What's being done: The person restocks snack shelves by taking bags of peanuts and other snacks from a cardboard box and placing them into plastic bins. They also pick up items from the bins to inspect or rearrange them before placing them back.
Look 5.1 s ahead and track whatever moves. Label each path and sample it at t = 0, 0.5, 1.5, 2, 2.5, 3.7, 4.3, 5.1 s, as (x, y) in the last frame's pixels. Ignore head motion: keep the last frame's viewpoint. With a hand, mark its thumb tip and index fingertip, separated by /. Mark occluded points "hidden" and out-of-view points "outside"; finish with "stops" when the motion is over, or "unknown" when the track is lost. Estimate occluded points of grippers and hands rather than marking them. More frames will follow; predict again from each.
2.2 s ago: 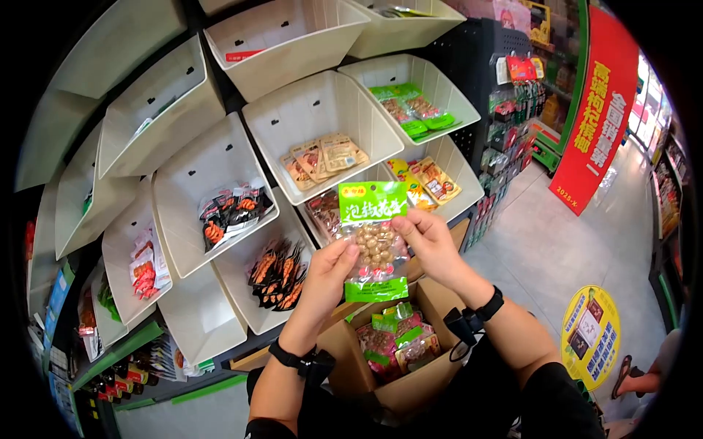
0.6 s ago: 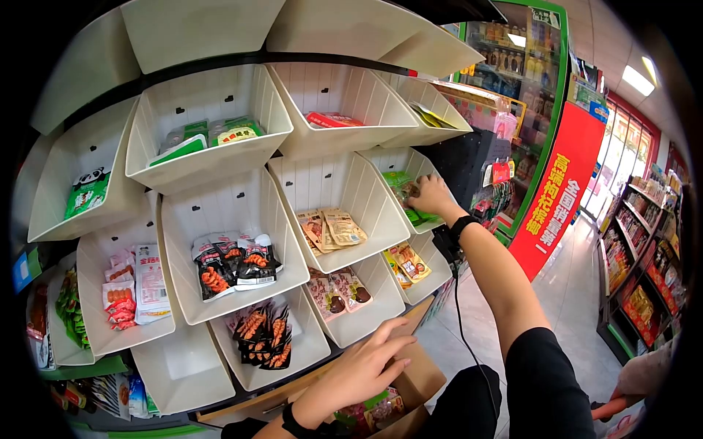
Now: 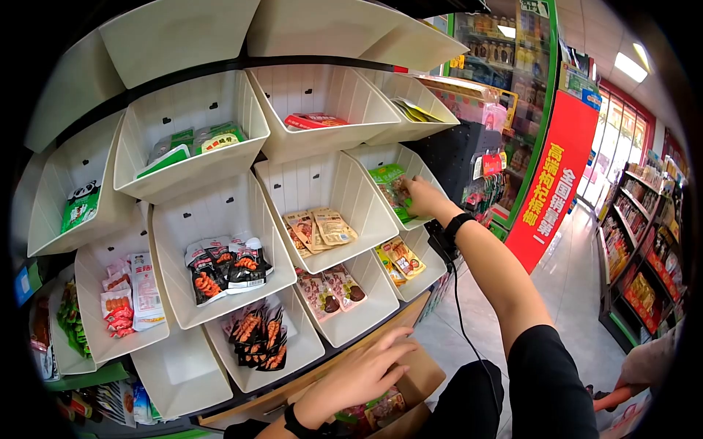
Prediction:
green and clear peanut bag: (394, 191) (408, 199) stops
green and clear peanut bag: (377, 384) (377, 384) (374, 388) (381, 394) (397, 330) (387, 297) (381, 296) (372, 289)
left hand: (405, 369)/(413, 348) (374, 338)/(369, 345) (367, 409)/(366, 399) (373, 407)/(375, 406) (355, 319)/(363, 315) (373, 306)/(367, 298) (368, 307)/(357, 308) (360, 300)/(353, 279)
right hand: (410, 210)/(404, 181) (397, 327)/(394, 330) (391, 398)/(387, 393) (390, 401)/(386, 395) (412, 326)/(397, 327) (407, 287)/(398, 285) (401, 292)/(396, 294) (381, 319)/(403, 279)

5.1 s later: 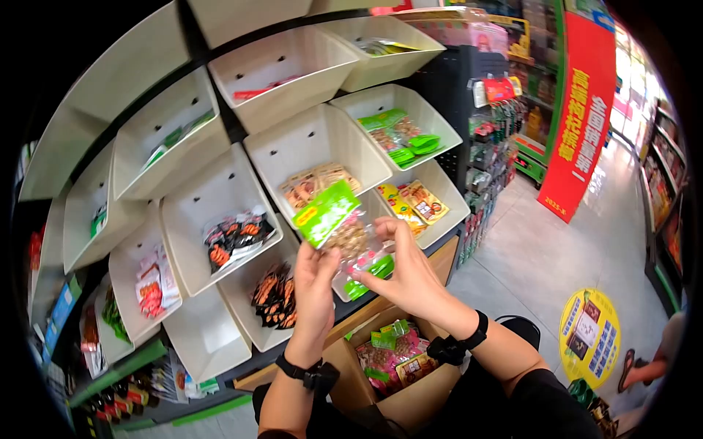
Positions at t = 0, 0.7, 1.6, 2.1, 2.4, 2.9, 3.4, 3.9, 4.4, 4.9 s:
green and clear peanut bag: (347, 237) (402, 140) (401, 133) (408, 133) stops
green and clear peanut bag: hidden hidden hidden (386, 334) (386, 334) (401, 337) (393, 337) (387, 330) (403, 241) (370, 261)
left hand: (336, 250)/(331, 229) (340, 266)/(330, 250) (326, 315)/(341, 300) outside outside (441, 416)/(450, 427) (417, 436)/(463, 409) outside/(405, 435) (321, 267)/(325, 304) (346, 259)/(354, 254)
right hand: (362, 269)/(384, 224) (403, 165)/(423, 142) (394, 128)/(425, 133) (397, 133)/(401, 133) (390, 280)/(393, 283) (413, 343)/(414, 341) (401, 338)/(401, 334) (398, 321)/(395, 318) (412, 213)/(412, 202) (386, 226)/(383, 222)

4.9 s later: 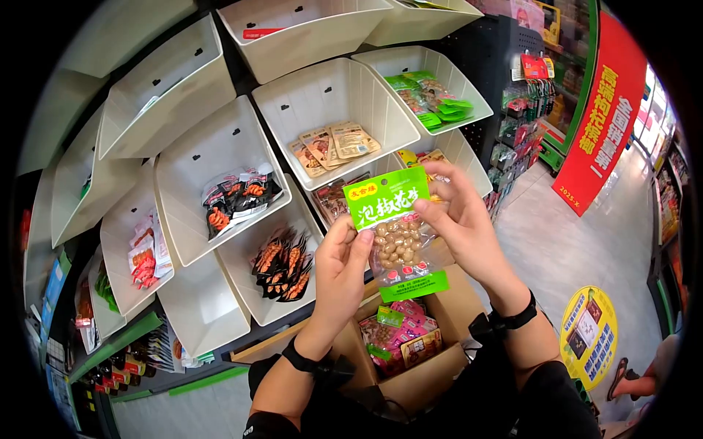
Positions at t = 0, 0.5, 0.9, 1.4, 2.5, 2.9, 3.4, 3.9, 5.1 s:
green and clear peanut bag: (395, 235) (394, 241) (369, 224) (375, 226) (416, 88) (417, 94) (427, 98) stops
left hand: (369, 230)/(377, 224) (361, 228)/(368, 222) (335, 219)/(342, 215) (340, 218)/(345, 218) (374, 263)/(374, 227) (375, 261)/(378, 233) (332, 263)/(319, 282) outside/(240, 390) (391, 326)/(398, 302)
right hand: (420, 195)/(416, 189) (419, 209)/(404, 217) (402, 231)/(394, 226) (401, 230)/(401, 223) (401, 98)/(417, 88) (409, 93)/(421, 88) (495, 351)/(458, 341) (523, 378)/(499, 397) (461, 402)/(443, 419)

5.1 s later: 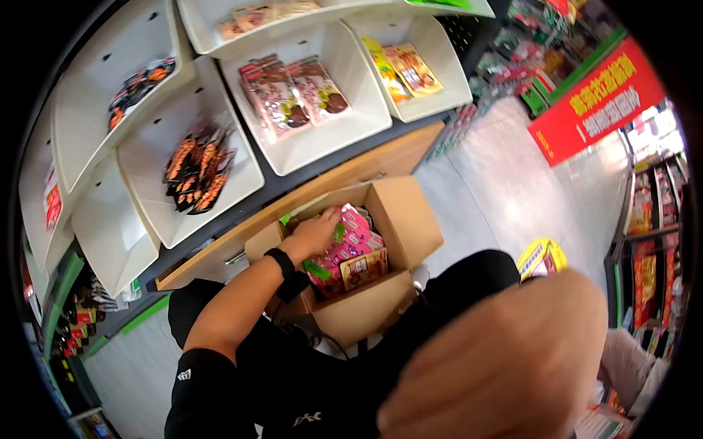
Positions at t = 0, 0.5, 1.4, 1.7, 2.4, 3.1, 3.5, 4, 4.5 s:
green and clear peanut bag: (326, 250) (329, 247) (294, 133) (301, 129) (291, 133) outside outside outside outside
left hand: (330, 242)/(339, 213) (327, 228)/(335, 223) (258, 126)/(272, 148) (260, 120)/(272, 145) (248, 123)/(263, 142) (274, 151)/(289, 133) (285, 152)/(303, 149) (278, 159)/(294, 156) (329, 212)/(328, 213)
right hand: (416, 437)/outside (418, 159)/(446, 173) (318, 114)/(320, 124) (326, 105)/(345, 130) (319, 112)/(346, 138) (427, 6)/outside outside outside (387, 91)/(385, 99)

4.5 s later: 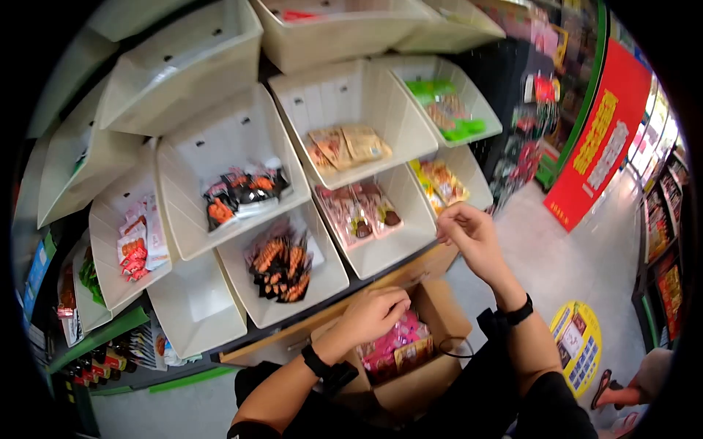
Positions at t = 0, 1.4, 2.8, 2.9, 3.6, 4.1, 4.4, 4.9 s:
golden squid snack packet: (413, 354) (413, 354) (320, 295) (315, 307) (306, 317) (320, 301) (324, 303) (294, 301)
left hand: (405, 303)/(403, 304) (360, 380)/(356, 377) (311, 327)/(306, 309) (309, 329)/(305, 311) (270, 329)/(273, 317) (285, 313)/(285, 302) (287, 311)/(289, 303) (268, 305)/(274, 295)
right hand: (443, 221)/(442, 226) (410, 342)/(407, 342) (326, 300)/(319, 296) (318, 308)/(310, 300) (281, 326)/(278, 324) (293, 300)/(291, 293) (296, 300)/(296, 296) (289, 313)/(287, 309)

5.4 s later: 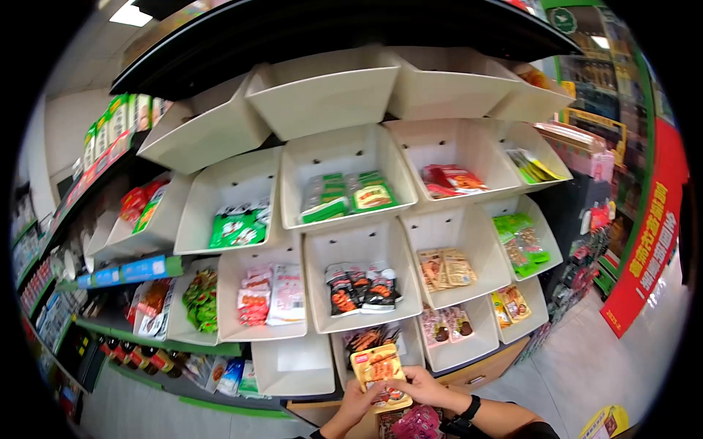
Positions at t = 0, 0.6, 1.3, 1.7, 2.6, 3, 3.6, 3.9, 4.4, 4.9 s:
golden squid snack packet: (381, 378) (382, 380) (380, 375) (390, 380) (402, 417) (404, 410) (403, 407) (407, 406) stops
yellow and red snack packet: (514, 303) (514, 303) (514, 303) (514, 303) (514, 303) (514, 303) (514, 303) (514, 303) (511, 299) (529, 298)
left hand: (381, 383)/(385, 378) (378, 378)/(384, 374) (376, 375)/(381, 372) (392, 388)/(393, 385) (395, 411)/(403, 409) (399, 402)/(409, 402) (400, 401)/(406, 394) (405, 399)/(413, 393) stops
right hand: (388, 382)/(383, 382) (396, 376)/(399, 379) (397, 371)/(399, 376) (402, 372)/(397, 382) (411, 399)/(405, 405) (417, 389)/(408, 397) (421, 387)/(410, 395) (424, 387)/(415, 396) (510, 317)/(509, 317) (539, 306)/(539, 299)

